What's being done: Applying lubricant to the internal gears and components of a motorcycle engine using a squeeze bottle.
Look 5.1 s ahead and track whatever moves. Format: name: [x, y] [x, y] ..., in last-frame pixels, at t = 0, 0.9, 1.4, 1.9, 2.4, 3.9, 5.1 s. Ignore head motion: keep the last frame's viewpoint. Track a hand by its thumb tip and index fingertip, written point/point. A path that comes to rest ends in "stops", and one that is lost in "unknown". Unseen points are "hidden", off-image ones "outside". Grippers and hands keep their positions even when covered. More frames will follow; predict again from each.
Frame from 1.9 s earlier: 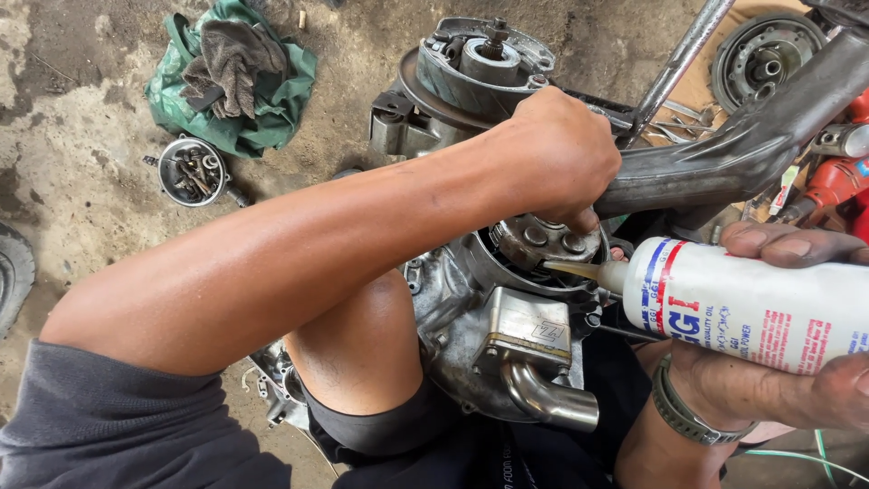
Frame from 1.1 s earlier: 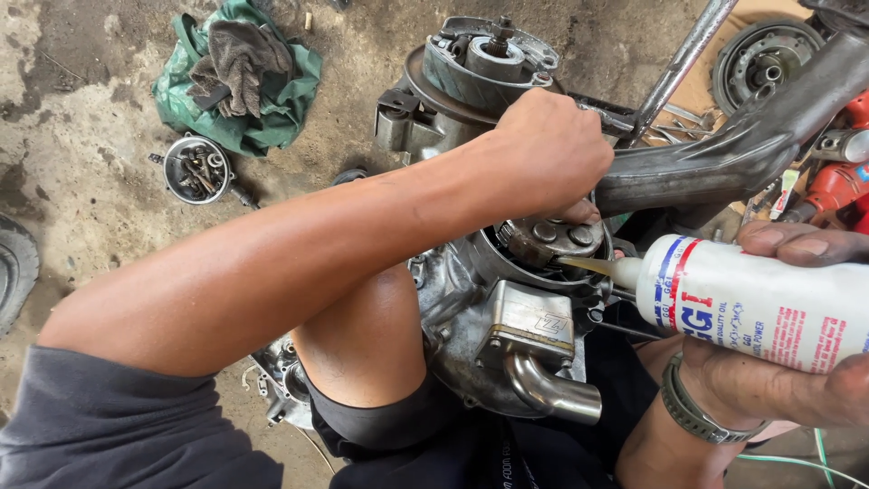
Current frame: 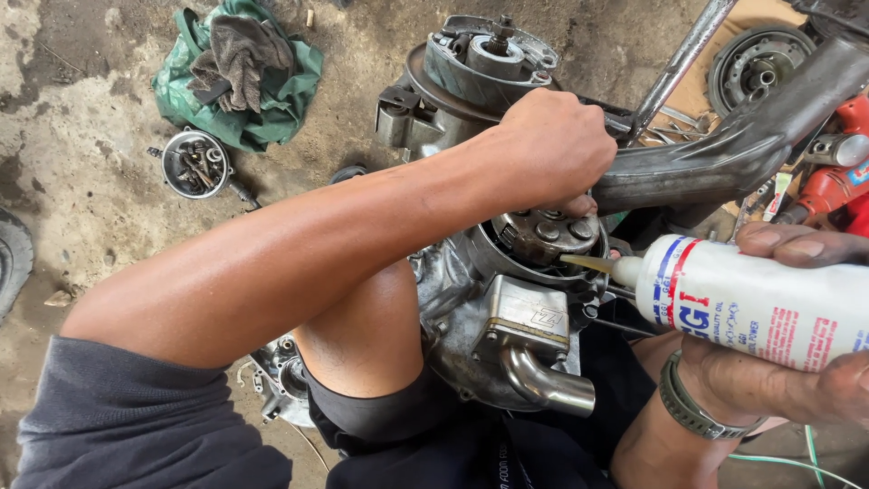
white GGI oil squeeze bottle: [752, 302] [758, 300] [741, 300] [744, 300] [753, 301] [785, 275] [775, 244]
left hand: [581, 213]/[565, 168] [578, 207]/[561, 166] [568, 178]/[557, 169] [572, 161]/[558, 166] [563, 168]/[556, 168] [525, 181]/[528, 177] [511, 164]/[524, 163]
right hand: outside/[817, 266] outside/[828, 262] [857, 401]/[836, 247] [857, 397]/[831, 250] outside/[850, 273] outside/[856, 232] outside

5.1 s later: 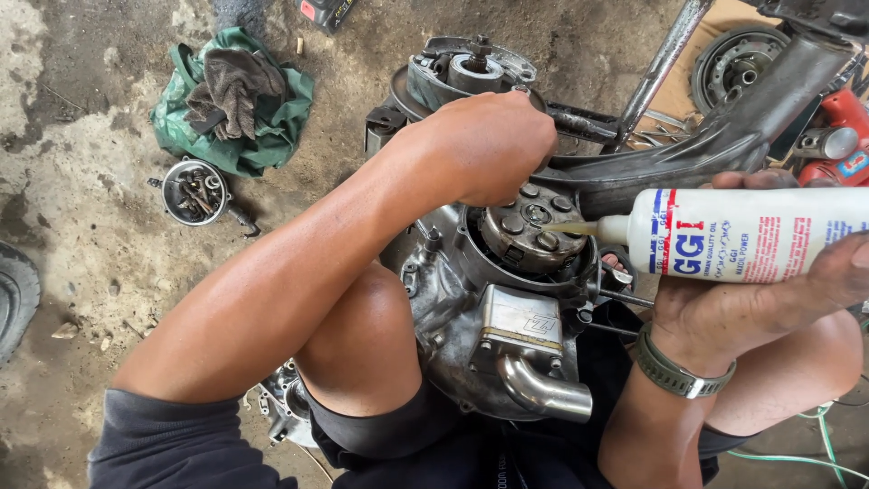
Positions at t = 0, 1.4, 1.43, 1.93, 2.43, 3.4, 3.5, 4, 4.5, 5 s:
white GGI oil squeeze bottle: [750, 235] [773, 255] [773, 255] [770, 260] [801, 269] [771, 317] [764, 268] [848, 245] outside [858, 207]
motorcycle engine assembly: [486, 255] [486, 255] [486, 255] [486, 255] [510, 261] [537, 298] [528, 294] [511, 288] [488, 298] [475, 306]
left hand: [494, 172]/[506, 171] [523, 292]/[501, 230] [523, 319]/[495, 255] [459, 419]/[472, 413] [438, 393]/[434, 383] [454, 416]/[448, 374] [454, 407]/[451, 371] [436, 381]/[439, 365] [423, 392]/[434, 376] [411, 394]/[429, 383]
right hand: [861, 244]/[842, 191] outside/[842, 204] outside/[843, 204] outside/[863, 209] outside [772, 336]/[779, 327] [751, 323]/[750, 333] outside outside outside

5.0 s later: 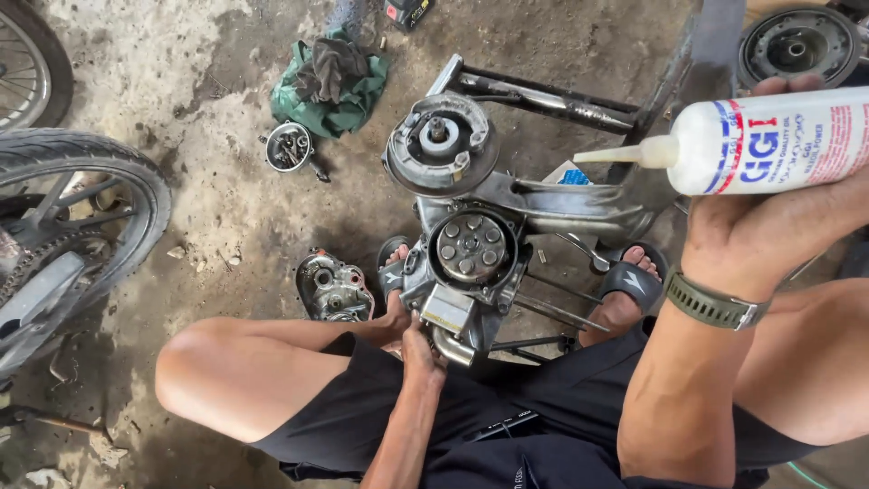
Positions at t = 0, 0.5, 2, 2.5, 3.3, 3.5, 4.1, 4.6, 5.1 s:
white GGI oil squeeze bottle: [771, 140] [688, 126] [597, 136] [601, 146] [555, 129] [561, 122] [597, 111] [602, 118] [590, 117]
motorcycle engine assembly: [462, 231] [468, 196] [467, 193] [466, 193] [471, 184] stops
left hand: [415, 315]/[434, 312] [418, 294]/[433, 294] [425, 292]/[432, 307] [414, 293]/[438, 298] [405, 270]/[401, 274] [384, 244]/[382, 239] [376, 194]/[409, 196] [370, 208]/[403, 198] [367, 210]/[400, 199]
right hand: outside/[850, 90] [780, 139]/[745, 112] [618, 107]/[605, 112] [621, 116]/[610, 121] [565, 106]/[566, 111] [577, 94]/[569, 103] [630, 84]/[612, 87] [623, 93]/[608, 95] [609, 91]/[598, 95]

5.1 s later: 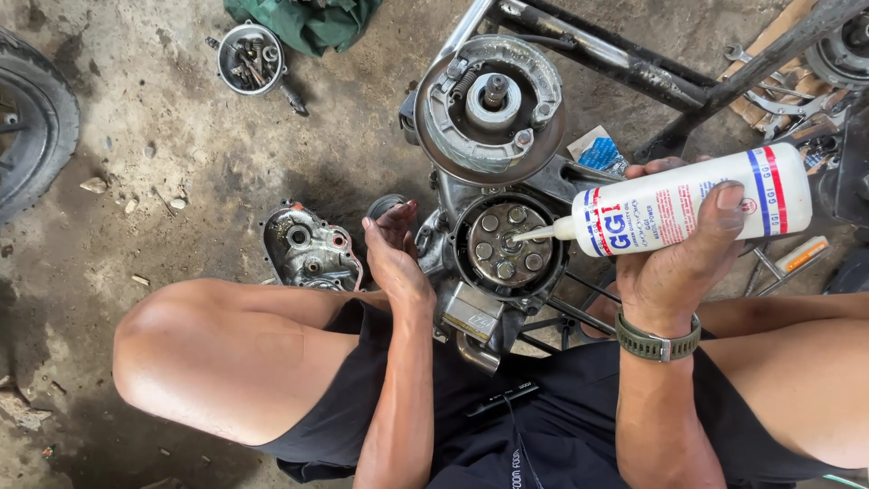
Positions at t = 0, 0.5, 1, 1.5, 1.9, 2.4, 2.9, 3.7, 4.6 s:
white GGI oil squeeze bottle: [687, 204] [670, 203] [643, 205] [653, 214] [697, 211] [694, 223] [687, 230] [652, 244] [630, 234]
right hand: [732, 196]/[700, 163] [709, 197]/[682, 164] [664, 203]/[662, 158] [668, 213]/[665, 172] [716, 209]/[713, 171] [713, 220]/[726, 174] [697, 229]/[717, 181] [644, 258]/[656, 201] [632, 244]/[637, 192]

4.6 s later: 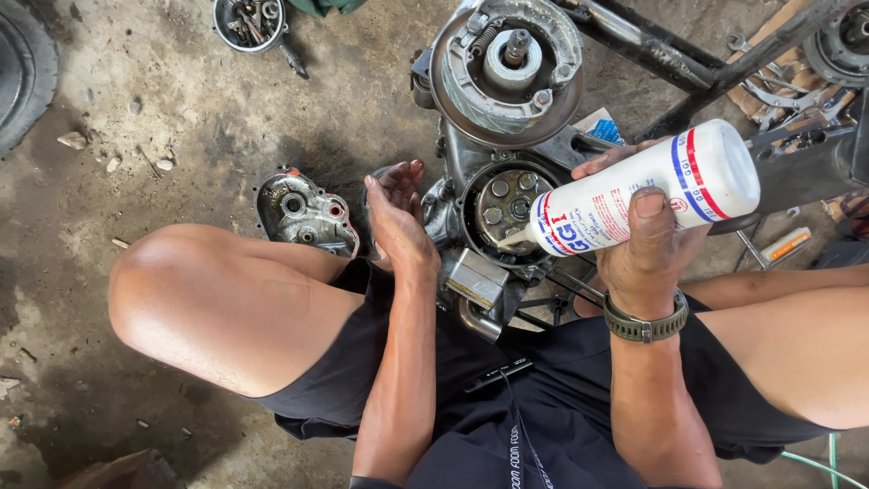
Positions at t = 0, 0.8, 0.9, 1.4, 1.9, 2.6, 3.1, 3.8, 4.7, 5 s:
white GGI oil squeeze bottle: [641, 193] [621, 173] [620, 172] [639, 159] [625, 154] [671, 150] [730, 163] [687, 164] stops
left hand: [368, 182]/[406, 165] [374, 182]/[414, 164] [373, 183]/[414, 164] [373, 183]/[414, 163] [373, 180]/[416, 163] [458, 193]/[441, 168] [512, 250]/[473, 156] [443, 181]/[406, 151] [413, 177]/[400, 154] [413, 177]/[401, 152]
right hand: [645, 200]/[650, 152] [621, 174]/[635, 131] [619, 174]/[634, 130] [642, 160]/[665, 109] [632, 154]/[647, 106] [726, 149]/[700, 95] [820, 173]/[801, 110] [713, 152]/[712, 118] stops

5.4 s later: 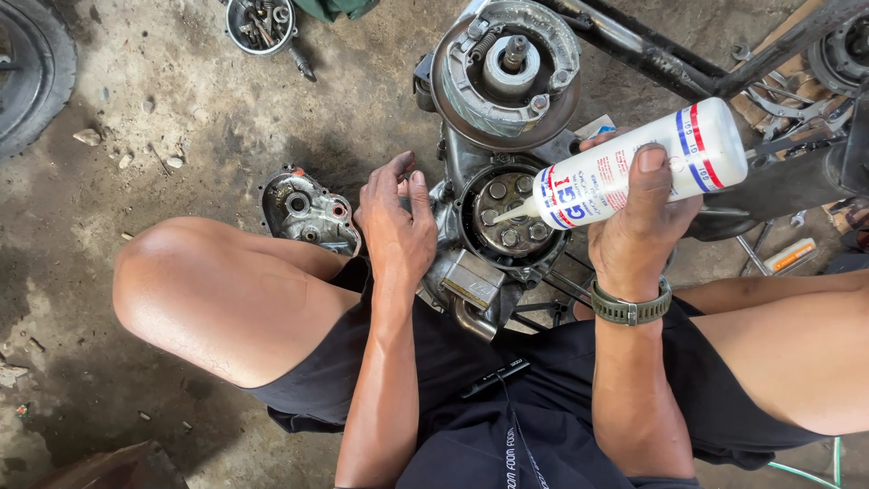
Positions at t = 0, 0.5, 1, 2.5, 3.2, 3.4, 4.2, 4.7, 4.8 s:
white GGI oil squeeze bottle: [635, 167] [629, 152] [636, 149] [680, 147] [704, 158] [703, 160] [686, 185] [639, 185] [628, 177]
right hand: [652, 158]/[653, 134] [641, 140]/[643, 113] [648, 136]/[652, 111] [695, 133]/[705, 110] [717, 149]/[731, 122] [714, 150]/[732, 122] [689, 180]/[713, 145] [638, 184]/[657, 147] [631, 175]/[645, 140]

